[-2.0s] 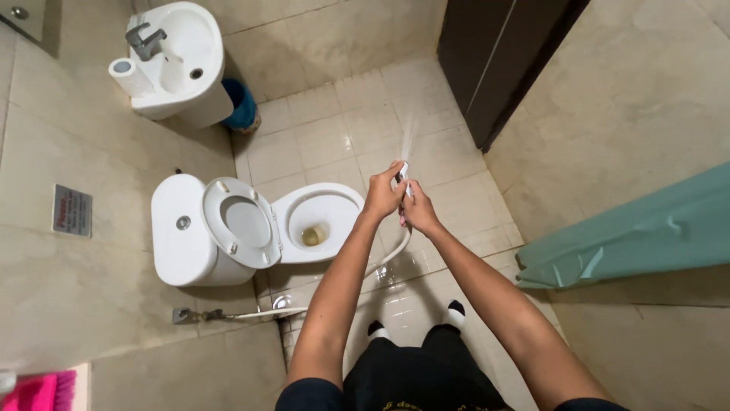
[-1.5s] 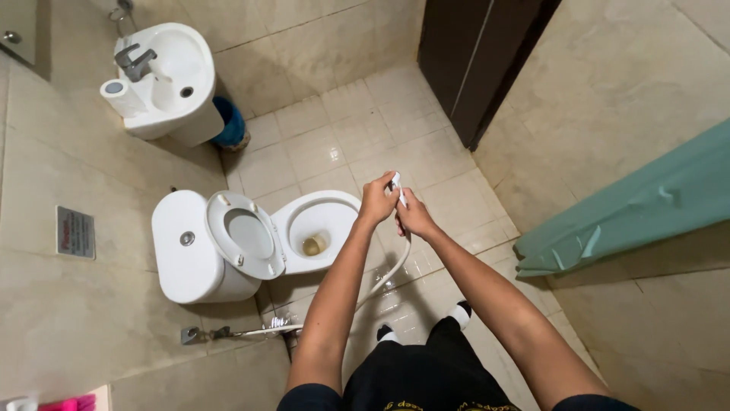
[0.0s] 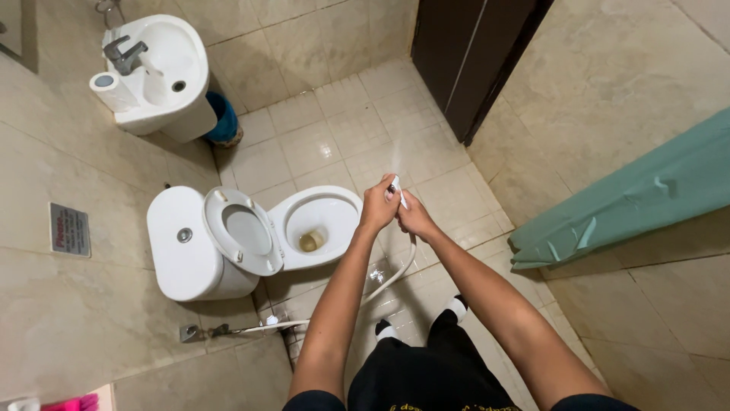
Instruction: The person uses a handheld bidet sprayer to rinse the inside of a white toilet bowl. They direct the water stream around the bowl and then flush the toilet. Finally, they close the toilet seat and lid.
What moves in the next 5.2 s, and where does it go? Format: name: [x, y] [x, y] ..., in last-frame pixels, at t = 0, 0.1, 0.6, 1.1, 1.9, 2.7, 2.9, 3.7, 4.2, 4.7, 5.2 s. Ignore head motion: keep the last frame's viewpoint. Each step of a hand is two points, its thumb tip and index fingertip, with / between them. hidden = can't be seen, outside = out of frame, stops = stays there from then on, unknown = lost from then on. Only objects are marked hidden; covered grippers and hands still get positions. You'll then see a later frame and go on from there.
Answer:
white handheld bidet sprayer with hose: [398, 190] [396, 189] [383, 194] [376, 195] [376, 170] [372, 165] [370, 162] [348, 159] [348, 154] [344, 154] [330, 161]
left hand: [398, 192]/[392, 173] [395, 192]/[388, 173] [385, 197]/[377, 179] [378, 199]/[368, 181] [382, 171]/[366, 152] [379, 166]/[367, 147] [376, 165]/[365, 142] [351, 164]/[339, 141] [349, 160]/[338, 136] [346, 163]/[335, 138] [334, 169]/[319, 145]
right hand: [391, 195]/[391, 203] [387, 196]/[389, 203] [379, 206]/[378, 206] [376, 207]/[369, 201] [378, 185]/[378, 164] [369, 183]/[366, 180] [368, 184]/[361, 175] [348, 180]/[341, 163] [348, 173]/[342, 146] [346, 174]/[341, 150] [335, 179]/[331, 158]

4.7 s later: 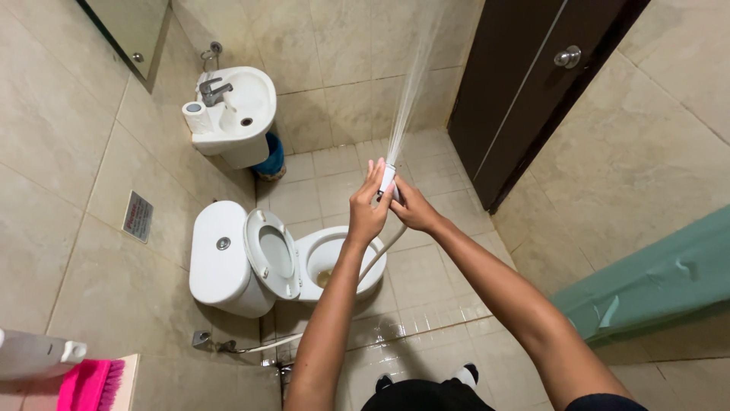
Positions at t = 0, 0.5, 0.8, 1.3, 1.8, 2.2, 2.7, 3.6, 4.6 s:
white handheld bidet sprayer with hose: [388, 180] [375, 184] [363, 190] [340, 204] [331, 216] [336, 220] [352, 223] [379, 211] [423, 206]
left hand: [390, 186]/[384, 163] [379, 189]/[370, 168] [367, 193]/[356, 173] [344, 206]/[329, 188] [336, 217]/[316, 201] [341, 221]/[322, 207] [356, 222]/[340, 209] [384, 211]/[370, 197] [429, 205]/[418, 192]
right hand: [386, 199]/[384, 179] [375, 203]/[374, 185] [365, 208]/[360, 186] [346, 222]/[334, 199] [338, 231]/[328, 216] [346, 236]/[330, 219] [358, 234]/[347, 229] [382, 227]/[378, 222] [421, 222]/[414, 212]

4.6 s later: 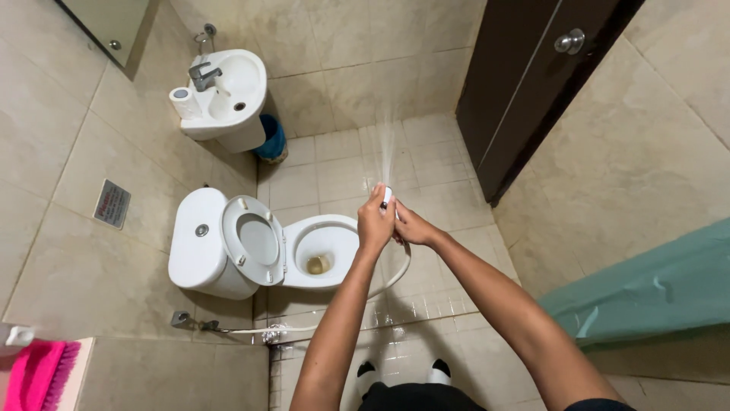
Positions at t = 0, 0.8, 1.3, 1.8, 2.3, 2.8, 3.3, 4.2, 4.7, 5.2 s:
white handheld bidet sprayer with hose: [388, 199] [404, 193] [407, 184] [398, 187] [378, 196] [360, 205] [356, 207] [355, 210] [361, 206] [366, 185]
left hand: [392, 198]/[383, 185] [407, 193]/[399, 179] [412, 187]/[404, 170] [403, 189]/[393, 171] [382, 197]/[372, 181] [363, 205]/[351, 192] [359, 206]/[347, 194] [359, 209]/[346, 197] [364, 204]/[354, 194] [370, 187]/[360, 173]
right hand: [386, 214]/[381, 204] [401, 209]/[397, 200] [402, 200]/[401, 190] [395, 202]/[393, 193] [379, 211]/[377, 203] [362, 220]/[358, 210] [359, 221]/[353, 213] [358, 223]/[355, 218] [363, 220]/[360, 216] [368, 202]/[365, 195]

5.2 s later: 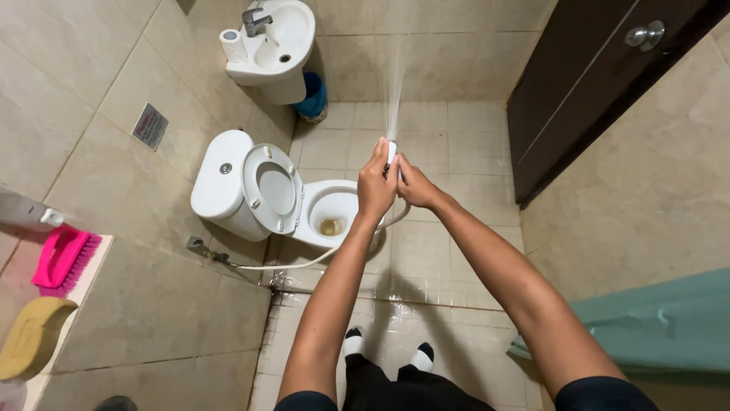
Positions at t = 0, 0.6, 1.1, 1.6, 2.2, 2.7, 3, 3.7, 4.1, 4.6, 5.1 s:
white handheld bidet sprayer with hose: [392, 155] [422, 143] [425, 149] [410, 155] [439, 159] [413, 165] [402, 169] [389, 190] [372, 199] [367, 186] [342, 160]
left hand: [396, 157]/[388, 142] [425, 150]/[421, 129] [426, 156]/[424, 137] [412, 160]/[408, 143] [440, 168]/[439, 145] [416, 168]/[411, 152] [405, 172]/[398, 157] [391, 188]/[383, 176] [376, 197]/[367, 187] [371, 182]/[361, 174] [345, 156]/[335, 151]
right hand: [391, 172]/[390, 165] [409, 162]/[413, 148] [410, 171]/[417, 157] [403, 176]/[403, 162] [422, 172]/[428, 167] [405, 184]/[407, 171] [397, 189]/[395, 177] [386, 204]/[382, 197] [373, 213]/[370, 209] [369, 197]/[367, 198] [345, 171]/[340, 173]

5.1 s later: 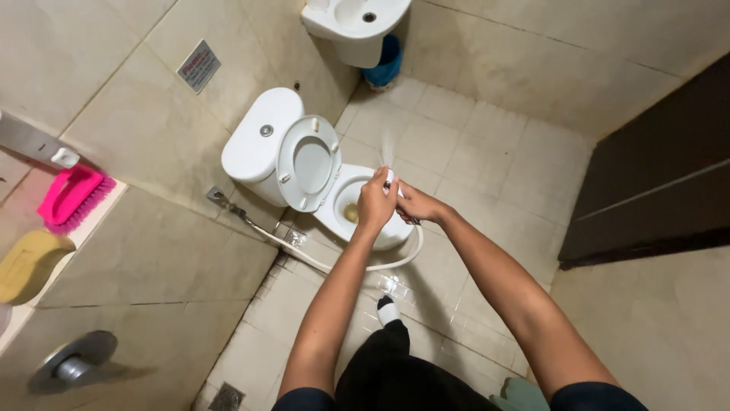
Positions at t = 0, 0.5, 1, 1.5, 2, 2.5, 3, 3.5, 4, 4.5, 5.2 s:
white handheld bidet sprayer with hose: [391, 180] [365, 159] [344, 152] [335, 146] [333, 154] [326, 182] [324, 210] [315, 207] [295, 203] [267, 183] [240, 182]
left hand: [396, 179]/[386, 167] [370, 156]/[359, 146] [349, 149]/[338, 140] [338, 143]/[323, 138] [335, 151]/[317, 148] [327, 180]/[307, 181] [323, 206]/[305, 210] [328, 206]/[300, 217] [304, 205]/[288, 205] [274, 186]/[261, 178] [264, 195]/[234, 185]
right hand: [390, 194]/[384, 192] [368, 173]/[363, 171] [349, 165]/[344, 165] [341, 157]/[334, 159] [340, 163]/[335, 168] [330, 187]/[330, 197] [328, 213]/[330, 221] [322, 225]/[312, 211] [317, 220]/[297, 205] [278, 186]/[253, 182] [250, 182]/[239, 174]

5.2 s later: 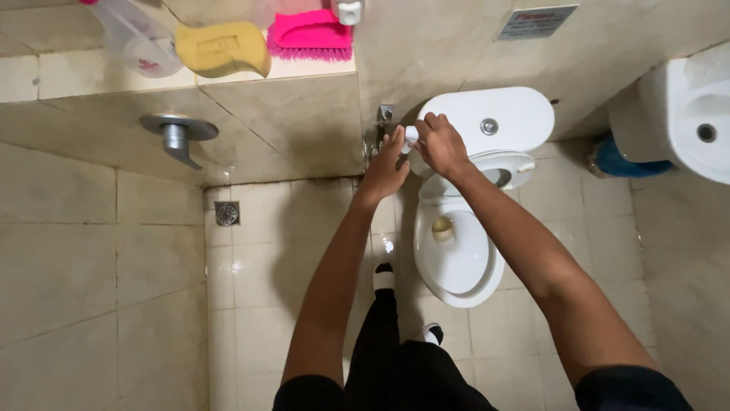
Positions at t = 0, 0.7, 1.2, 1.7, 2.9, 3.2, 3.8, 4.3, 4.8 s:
white handheld bidet sprayer with hose: [409, 138] [396, 115] [387, 122] [382, 128] [396, 114] stops
left hand: [408, 164]/[401, 126] [388, 145]/[391, 109] [382, 152]/[385, 119] [384, 155]/[385, 126] [431, 150]/[425, 122] [460, 149]/[452, 121] [481, 141]/[468, 112] [481, 144]/[465, 115] [477, 146]/[463, 117]
right hand: [414, 146]/[418, 130] [406, 121]/[403, 109] [396, 125]/[392, 117] [395, 129]/[390, 120] [455, 148]/[465, 120] [493, 149]/[513, 125] [488, 142]/[525, 123] [485, 150]/[520, 126] [483, 149]/[517, 127]

